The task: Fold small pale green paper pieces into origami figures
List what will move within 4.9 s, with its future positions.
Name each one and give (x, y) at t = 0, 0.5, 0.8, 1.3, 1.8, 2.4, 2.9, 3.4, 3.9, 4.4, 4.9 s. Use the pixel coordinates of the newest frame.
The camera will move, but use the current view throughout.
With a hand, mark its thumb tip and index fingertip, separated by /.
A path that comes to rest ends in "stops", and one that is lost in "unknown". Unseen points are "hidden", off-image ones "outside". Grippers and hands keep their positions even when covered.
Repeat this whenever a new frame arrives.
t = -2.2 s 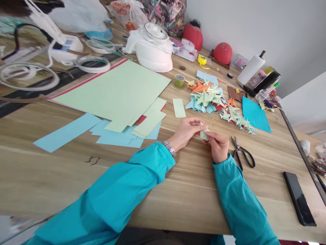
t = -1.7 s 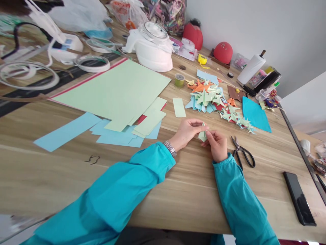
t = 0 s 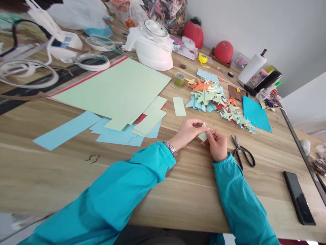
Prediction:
small pale green folded paper: (203, 134) (202, 135) (202, 135) (205, 133) (202, 135) (202, 136) (206, 132) (208, 130) (198, 137) stops
left hand: (210, 128)/(208, 127) (209, 126)/(207, 129) (208, 124)/(206, 129) (211, 129)/(201, 135) (210, 128)/(209, 127) (209, 127)/(208, 127) (209, 125)/(208, 124) (206, 131)/(210, 131) (196, 136)/(196, 141) (196, 136)/(195, 141) (195, 135)/(197, 138)
right hand: (206, 131)/(205, 135) (205, 131)/(204, 135) (206, 131)/(205, 135) (208, 130)/(206, 135) (205, 132)/(205, 136) (204, 132)/(204, 137) (209, 131)/(208, 133) (212, 132)/(207, 131) (201, 139)/(196, 140) (200, 139)/(196, 138) (203, 138)/(197, 137)

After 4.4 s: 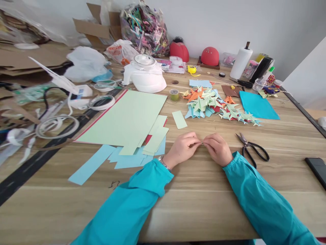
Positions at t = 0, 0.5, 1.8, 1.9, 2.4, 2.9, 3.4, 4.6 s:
left hand: (200, 142)/(201, 147) (199, 141)/(202, 144) (200, 141)/(205, 142) (200, 141)/(205, 142) (202, 142)/(205, 144) (202, 142)/(205, 146) (203, 141)/(205, 144) (201, 140)/(204, 140)

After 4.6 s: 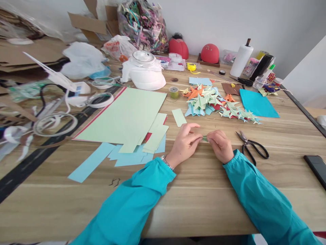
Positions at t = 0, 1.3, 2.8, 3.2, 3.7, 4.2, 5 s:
left hand: (201, 138)/(204, 138) (199, 135)/(202, 137) (208, 139)/(206, 143) (207, 139)/(207, 137) (206, 139)/(207, 137) (204, 136)/(207, 134) (207, 140)/(206, 140)

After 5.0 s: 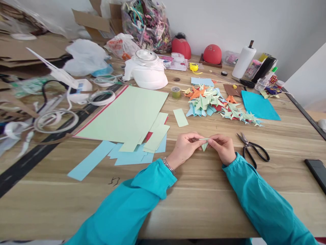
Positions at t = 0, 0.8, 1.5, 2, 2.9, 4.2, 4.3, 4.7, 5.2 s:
small pale green folded paper: (204, 144) (205, 147) (206, 150) (209, 150) (210, 147) (207, 142) (207, 142) (203, 139) (206, 141)
left hand: (208, 141)/(207, 141) (208, 141)/(206, 150) (209, 144)/(207, 147) (209, 143)/(210, 147) (207, 141)/(206, 144) (207, 140)/(211, 134) (208, 140)/(211, 135) (207, 139)/(201, 138) (207, 139)/(207, 136)
right hand: (208, 141)/(207, 141) (208, 141)/(208, 144) (208, 143)/(208, 146) (211, 142)/(213, 147) (214, 138)/(216, 144) (209, 141)/(212, 136) stops

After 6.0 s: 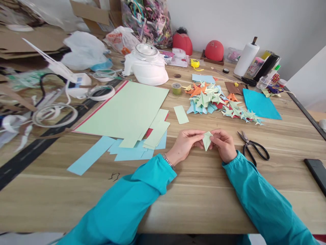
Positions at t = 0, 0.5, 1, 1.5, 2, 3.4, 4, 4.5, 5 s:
left hand: (207, 136)/(208, 134) (207, 133)/(207, 136) (209, 139)/(205, 135) (209, 140)/(207, 143) (209, 139)/(207, 142) (208, 138)/(209, 136) (203, 131)/(204, 130) (205, 136)/(211, 134) (207, 138)/(208, 133)
right hand: (210, 137)/(210, 135) (209, 138)/(209, 138) (209, 137)/(208, 140) (211, 138)/(210, 143) (210, 137)/(210, 142) (209, 137)/(209, 142) (206, 141)/(208, 132) (209, 137)/(215, 134) (211, 134)/(214, 133)

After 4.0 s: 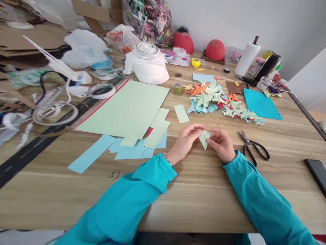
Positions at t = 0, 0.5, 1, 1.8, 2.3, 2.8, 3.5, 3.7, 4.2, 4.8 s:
left hand: (203, 131)/(205, 129) (205, 136)/(212, 133) (208, 138)/(208, 132) (205, 137)/(204, 137) (200, 140)/(207, 137) (202, 136)/(204, 135) (201, 136)/(205, 137) (202, 137)/(204, 137) stops
right hand: (206, 141)/(209, 132) (210, 136)/(215, 134) (212, 134)/(215, 133) (209, 138)/(205, 133) (209, 136)/(209, 137) (208, 137)/(207, 134) (209, 143)/(209, 133) (209, 144)/(210, 132) (207, 140)/(210, 133) (206, 139)/(208, 147)

